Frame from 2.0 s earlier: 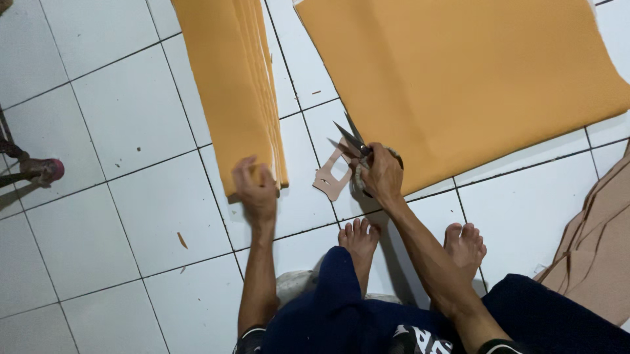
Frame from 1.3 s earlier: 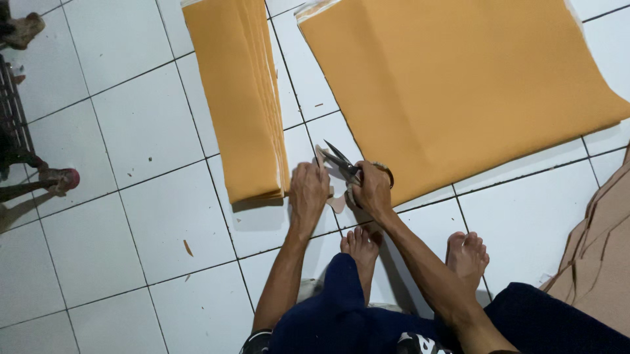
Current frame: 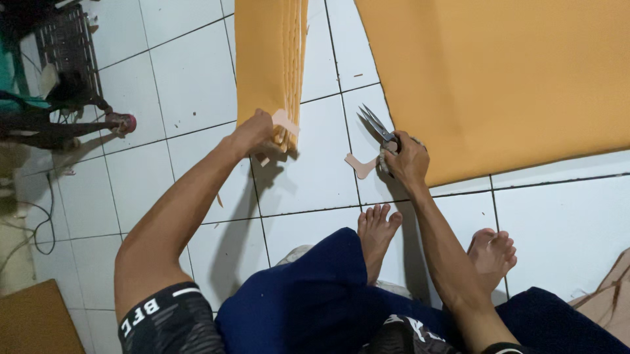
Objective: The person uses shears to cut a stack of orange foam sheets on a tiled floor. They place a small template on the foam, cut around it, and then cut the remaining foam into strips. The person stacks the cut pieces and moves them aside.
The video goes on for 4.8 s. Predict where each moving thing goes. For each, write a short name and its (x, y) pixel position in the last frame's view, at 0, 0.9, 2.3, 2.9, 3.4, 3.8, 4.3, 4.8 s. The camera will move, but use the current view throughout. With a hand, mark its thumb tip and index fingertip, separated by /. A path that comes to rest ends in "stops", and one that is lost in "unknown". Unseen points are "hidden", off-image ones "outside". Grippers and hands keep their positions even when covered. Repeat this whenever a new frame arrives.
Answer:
tan cut-out template piece: (281, 126) (265, 116) (281, 129) (261, 111) stops
left hand: (277, 146)/(267, 124) (268, 125)/(263, 117) (289, 155)/(269, 114) (277, 128)/(258, 114) (275, 131)/(259, 115) (278, 131)/(261, 116) (281, 133)/(264, 113) (280, 131)/(267, 111)

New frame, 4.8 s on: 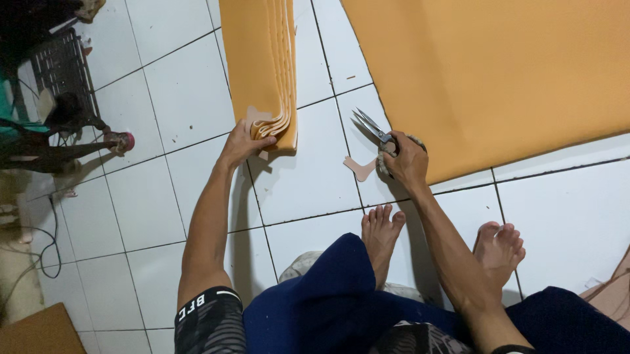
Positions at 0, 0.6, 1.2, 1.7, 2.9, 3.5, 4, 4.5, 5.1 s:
large metal shears: (386, 140) (388, 139) (452, 106) (404, 144) outside outside outside (606, 184) (520, 114)
large orange foam sheet: (497, 64) (497, 64) (497, 64) (497, 64) (497, 64) (497, 64) (531, 26) (509, 56) (506, 41)
tan cut-out template piece: (256, 119) (255, 97) (353, 129) (345, 99) outside hidden hidden hidden hidden
tan cut-out template piece: (360, 170) (360, 170) (422, 104) (366, 135) outside hidden hidden hidden hidden
left hand: (276, 139)/(261, 119) (262, 103)/(257, 104) (352, 120)/(357, 119) (344, 107)/(355, 108) outside (449, 188)/(453, 168) (457, 170)/(469, 152) (424, 116)/(421, 109) (421, 174)/(421, 135)
right hand: (381, 151)/(389, 130) (383, 148)/(391, 127) (418, 110)/(430, 106) (379, 138)/(388, 137) outside outside outside (594, 200)/(620, 176) (510, 131)/(523, 98)

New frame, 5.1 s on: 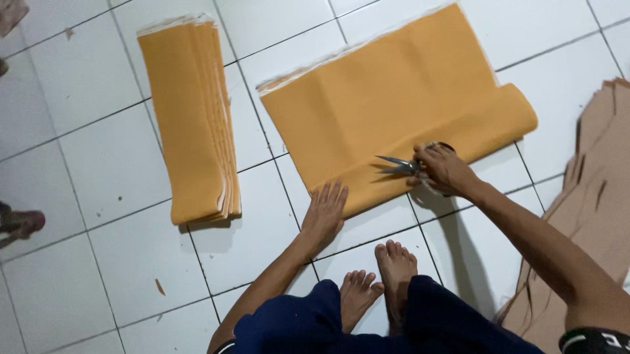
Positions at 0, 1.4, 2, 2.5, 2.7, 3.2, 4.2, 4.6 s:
large metal shears: (415, 166) (366, 120) (380, 168) (396, 144) (361, 146) (362, 144) outside hidden
stack of orange foam strips: (191, 123) (191, 123) (191, 123) (211, 117) (277, 101) (283, 99) (533, 43) hidden
large orange foam sheet: (394, 113) (371, 158) (360, 179) (372, 155) (344, 153) (347, 149) hidden hidden
left hand: (349, 223)/(343, 188) (337, 181)/(334, 178) (340, 180)/(340, 180) (237, 168)/(202, 162) (298, 157)/(258, 144) (300, 144)/(278, 136) unknown
right hand: (411, 181)/(415, 154) (366, 132)/(366, 135) (369, 182)/(378, 175) (379, 150)/(387, 152) (346, 151)/(357, 160) (339, 145)/(352, 145) unknown

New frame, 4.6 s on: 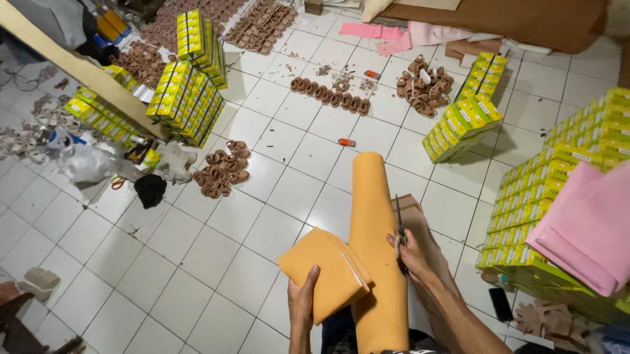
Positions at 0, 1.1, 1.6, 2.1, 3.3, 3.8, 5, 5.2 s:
large metal shears: (400, 236) (394, 100) (389, 64) (415, 45) (454, 4) (470, 17) (524, 176) (532, 195)
stack of orange foam strips: (325, 272) (333, 97) (327, 56) (356, 23) outside (415, 2) (523, 62) (582, 83)
large orange foam sheet: (376, 251) (370, 109) (364, 74) (389, 52) (427, 11) (446, 23) (537, 157) (546, 183)
left hand: (315, 267)/(311, 262) (324, 88)/(322, 93) (321, 46)/(321, 55) (351, 13)/(347, 24) outside outside/(408, 5) (529, 48)/(529, 54) (583, 78)/(590, 77)
right hand: (390, 233)/(392, 232) (387, 99)/(388, 102) (381, 62)/(383, 66) (407, 42)/(408, 45) (450, 2)/(443, 4) (463, 14)/(456, 16) (533, 168)/(535, 177) (550, 195)/(550, 203)

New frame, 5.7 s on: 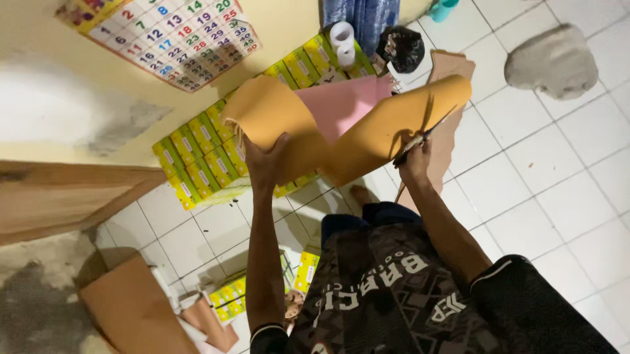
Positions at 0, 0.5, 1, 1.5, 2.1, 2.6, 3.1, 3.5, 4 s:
large metal shears: (421, 138) (384, 141) (338, 151) (336, 153) (340, 156) (337, 152) (327, 203) (292, 292) outside
stack of orange foam strips: (276, 126) (298, 82) (294, 88) (289, 99) (286, 103) (280, 104) (250, 113) (280, 183) (256, 281)
large orange foam sheet: (396, 131) (382, 136) (357, 147) (363, 153) (366, 151) (363, 144) (358, 182) (336, 250) (274, 316)
folded pink foam sheet: (340, 105) (340, 105) (340, 105) (340, 105) (354, 107) (354, 106) (326, 154) (323, 230) (287, 310)
left hand: (287, 136)/(260, 121) (301, 92)/(281, 64) (299, 98)/(290, 75) (290, 117)/(288, 95) (286, 124)/(283, 103) (277, 121)/(273, 103) (242, 119)/(242, 107) (273, 181)/(282, 163) (241, 274)/(264, 259)
right hand: (412, 129)/(420, 120) (374, 135)/(381, 127) (336, 133)/(345, 138) (330, 127)/(347, 155) (335, 136)/(348, 162) (339, 138)/(344, 145) (326, 193)/(333, 192) (294, 280)/(306, 285) outside

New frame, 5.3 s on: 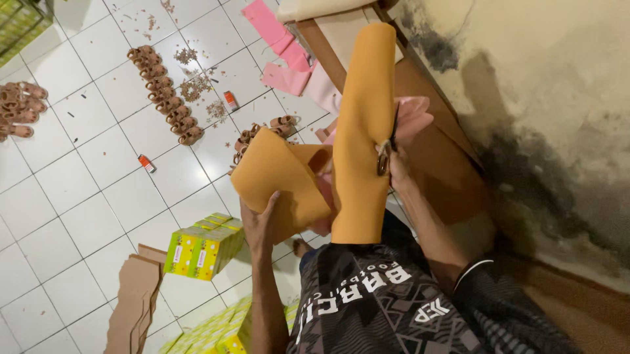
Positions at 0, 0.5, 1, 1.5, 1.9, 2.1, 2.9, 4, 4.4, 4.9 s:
large metal shears: (390, 145) (490, 32) (381, 130) (325, 180) (233, 288) (204, 333) outside outside outside outside
stack of orange foam strips: (281, 185) (324, 175) (340, 162) (314, 222) (248, 326) outside outside outside outside outside
large orange foam sheet: (363, 136) (408, 64) (408, 64) (408, 64) (408, 64) hidden hidden hidden hidden hidden
folded pink foam sheet: (404, 120) (381, 83) (381, 83) (381, 83) (381, 83) (381, 83) hidden hidden hidden hidden
left hand: (276, 193)/(257, 181) (320, 179)/(302, 179) (343, 169)/(323, 170) (318, 235)/(301, 231) (232, 348)/(230, 333) outside outside outside outside outside
right hand: (382, 129)/(380, 136) (471, 32)/(487, 26) (369, 133)/(364, 135) (324, 210)/(313, 202) (247, 320)/(236, 304) outside/(213, 346) outside outside outside outside

